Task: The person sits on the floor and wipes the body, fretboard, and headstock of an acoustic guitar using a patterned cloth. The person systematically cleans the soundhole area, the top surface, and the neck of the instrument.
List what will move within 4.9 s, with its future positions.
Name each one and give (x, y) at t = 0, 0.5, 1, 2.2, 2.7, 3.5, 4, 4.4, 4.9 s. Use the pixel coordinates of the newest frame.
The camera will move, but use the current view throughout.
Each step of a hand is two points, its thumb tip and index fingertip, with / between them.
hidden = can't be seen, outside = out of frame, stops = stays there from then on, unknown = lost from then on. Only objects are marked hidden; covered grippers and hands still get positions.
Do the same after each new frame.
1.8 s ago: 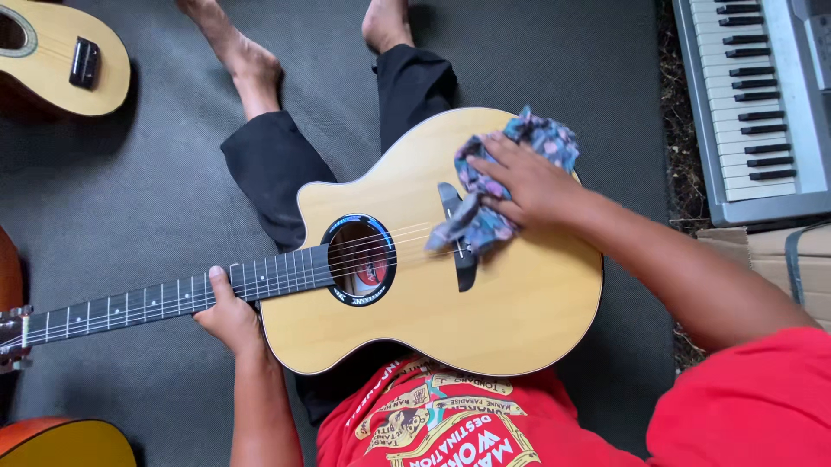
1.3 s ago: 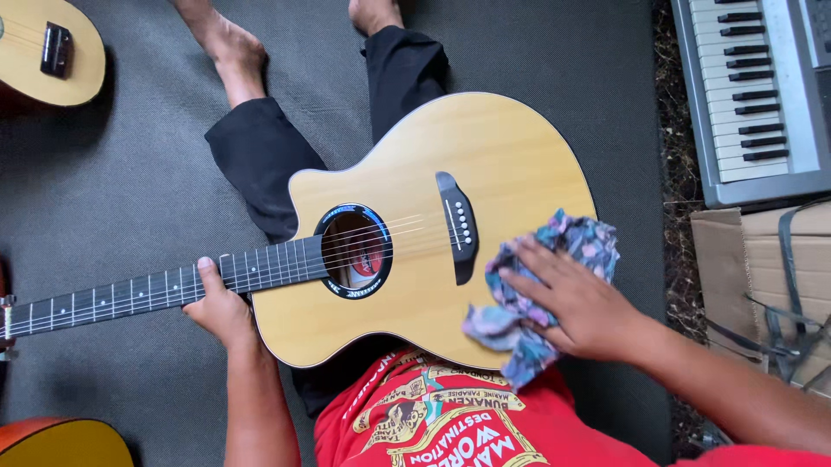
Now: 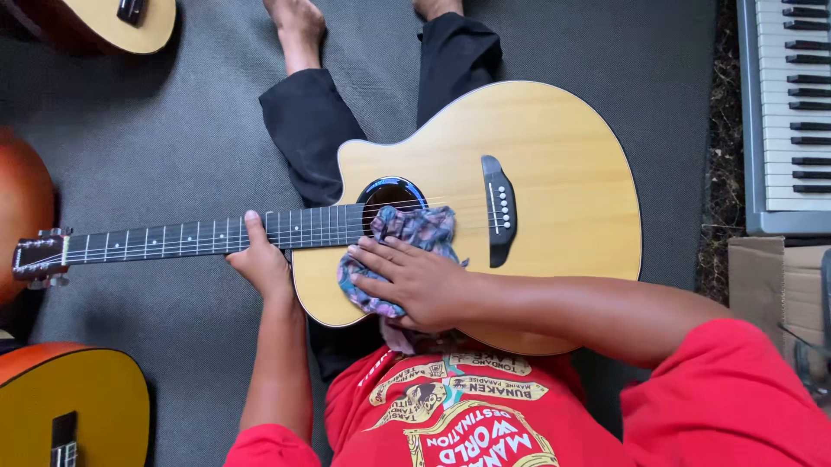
blue and purple patterned cloth: (396, 262) (549, 290) (324, 275) (401, 269) (390, 271) (399, 275) (376, 271) (440, 271) (438, 281)
left hand: (256, 216)/(248, 229) (235, 223)/(241, 234) (212, 255)/(222, 232) (198, 233)/(203, 220) (201, 238)/(205, 222) (203, 242)/(209, 220) (201, 239)/(206, 217) (202, 232)/(200, 220) (215, 239)/(213, 211)
right hand: (390, 322)/(355, 279) (528, 353)/(511, 286) (307, 353)/(274, 298) (401, 342)/(367, 288) (380, 343)/(350, 287) (398, 351)/(363, 300) (386, 340)/(343, 298) (431, 347)/(403, 288) (434, 344)/(406, 298)

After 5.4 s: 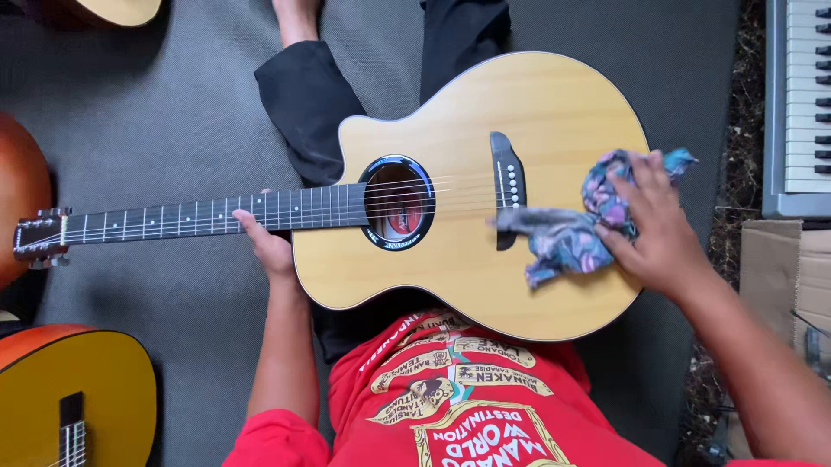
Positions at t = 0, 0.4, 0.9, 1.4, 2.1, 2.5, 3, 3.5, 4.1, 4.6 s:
natural wood cutaway acoustic guitar: (441, 197) (457, 219) (456, 219) (450, 222) (468, 228) (480, 235) (476, 227) stops
blue and purple patterned cloth: (597, 218) (624, 246) (603, 249) (546, 99) (647, 230) (661, 224) (564, 89) (420, 154) (527, 126) (465, 141)
left hand: (237, 216)/(273, 191) (253, 222)/(283, 213) (263, 231)/(285, 212) (251, 236)/(287, 212) (244, 236)/(291, 222) (270, 230)/(291, 226) (269, 228)/(290, 221) (270, 227)/(294, 218) (266, 228)/(297, 216) (235, 249)/(290, 212)
right hand: (600, 232)/(608, 171) (644, 264)/(660, 201) (593, 276)/(588, 213) (556, 116)/(545, 65) (667, 238)/(655, 216) (687, 231)/(698, 201) (552, 117)/(532, 79) (387, 198)/(384, 150) (528, 170)/(496, 133) (472, 189)/(437, 154)

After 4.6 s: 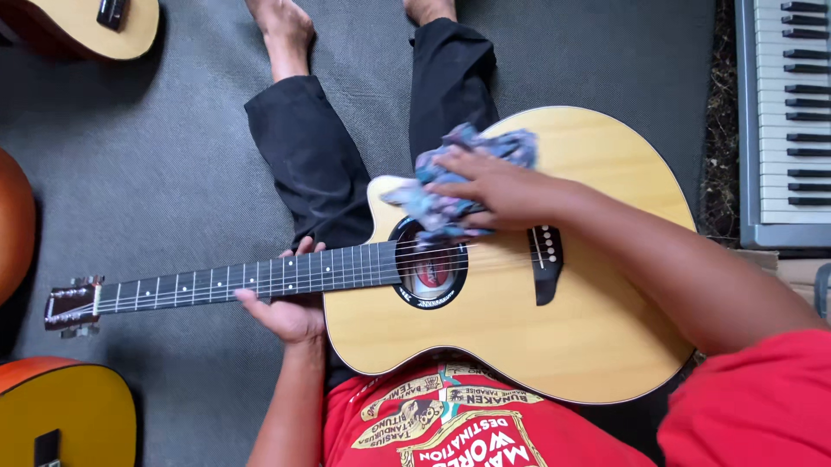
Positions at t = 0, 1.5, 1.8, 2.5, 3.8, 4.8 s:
blue and purple patterned cloth: (457, 179) (504, 170) (401, 192) (405, 194) (507, 170) (442, 180)
left hand: (237, 292)/(290, 251) (307, 267)/(317, 251) stops
right hand: (465, 224)/(431, 191) (499, 204)/(479, 168) (387, 235)/(366, 210) (396, 241)/(376, 215) (500, 193)/(482, 169) (419, 216)/(410, 183)

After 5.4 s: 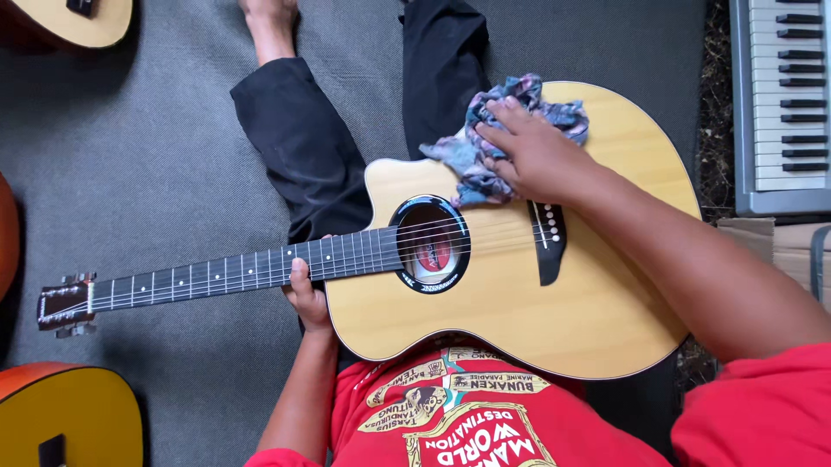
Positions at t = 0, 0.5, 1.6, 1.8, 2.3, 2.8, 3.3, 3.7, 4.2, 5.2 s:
blue and purple patterned cloth: (506, 136) (421, 170) (533, 129) (594, 132) (612, 146) (629, 204) (619, 176) (630, 219) (627, 247) (644, 295)
left hand: (304, 259)/(300, 241) (303, 258)/(305, 243) (299, 260)/(321, 243) (300, 260)/(325, 242) (310, 254)/(317, 246) (303, 264)/(325, 247) stops
right hand: (489, 163)/(477, 128) (408, 201)/(388, 168) (525, 158)/(499, 126) (607, 143)/(595, 102) (588, 176)/(591, 119) (589, 229)/(584, 181) (583, 206)/(576, 157) (599, 241)/(595, 192) (596, 278)/(589, 226) (628, 322)/(632, 266)

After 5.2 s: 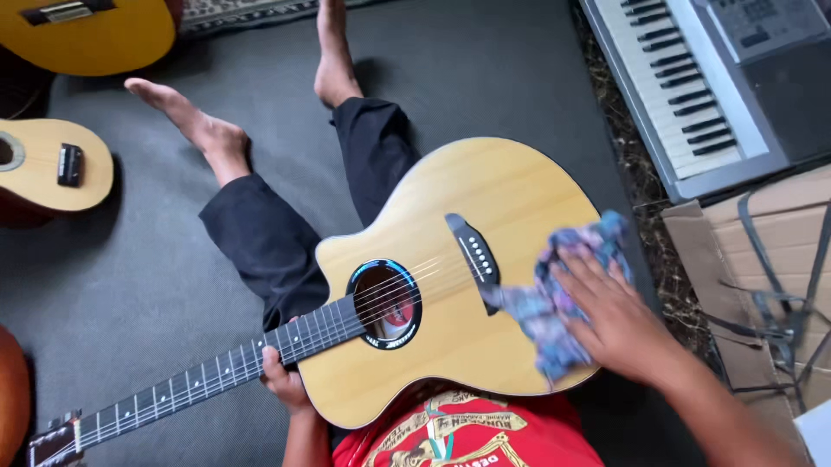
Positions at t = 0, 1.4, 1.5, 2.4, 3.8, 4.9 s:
natural wood cutaway acoustic guitar: (428, 285) (425, 275) (423, 277) (481, 245) (469, 244) (477, 240)
blue and purple patterned cloth: (569, 288) (595, 174) (599, 190) (658, 177) (426, 249) (406, 256)
left hand: (267, 351)/(290, 325) (239, 373)/(288, 313) (223, 386)/(264, 329) (204, 388)/(239, 345) (191, 383)/(229, 332) (197, 366)/(233, 328)
right hand: (564, 316)/(551, 265) (606, 148)/(621, 151) (592, 174)/(597, 190) (652, 162)/(641, 170) (397, 288)/(389, 253) (382, 326)/(373, 269)

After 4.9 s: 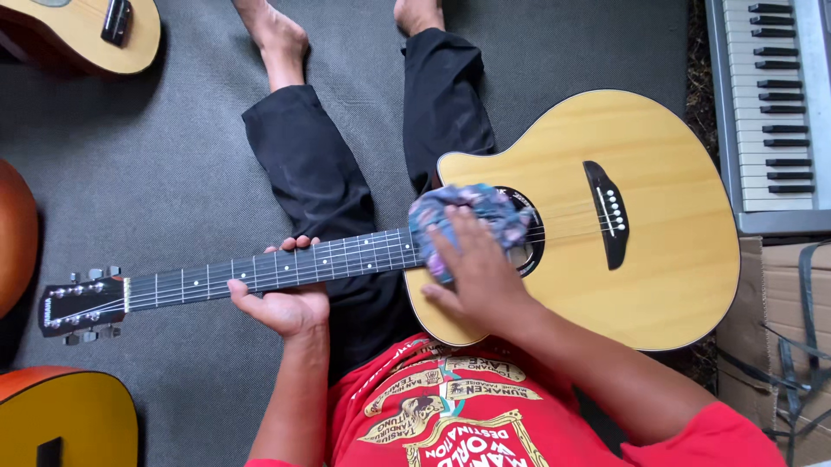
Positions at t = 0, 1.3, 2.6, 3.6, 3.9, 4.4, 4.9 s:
blue and purple patterned cloth: (467, 226) (580, 205) (484, 229) (536, 218) (531, 220) (503, 232) (483, 223)
right hand: (423, 289)/(430, 230) (559, 251)/(569, 200) (465, 285)/(454, 232) (544, 266)/(538, 222) (506, 251)/(538, 215) (529, 241)/(526, 207) (491, 272)/(460, 234)

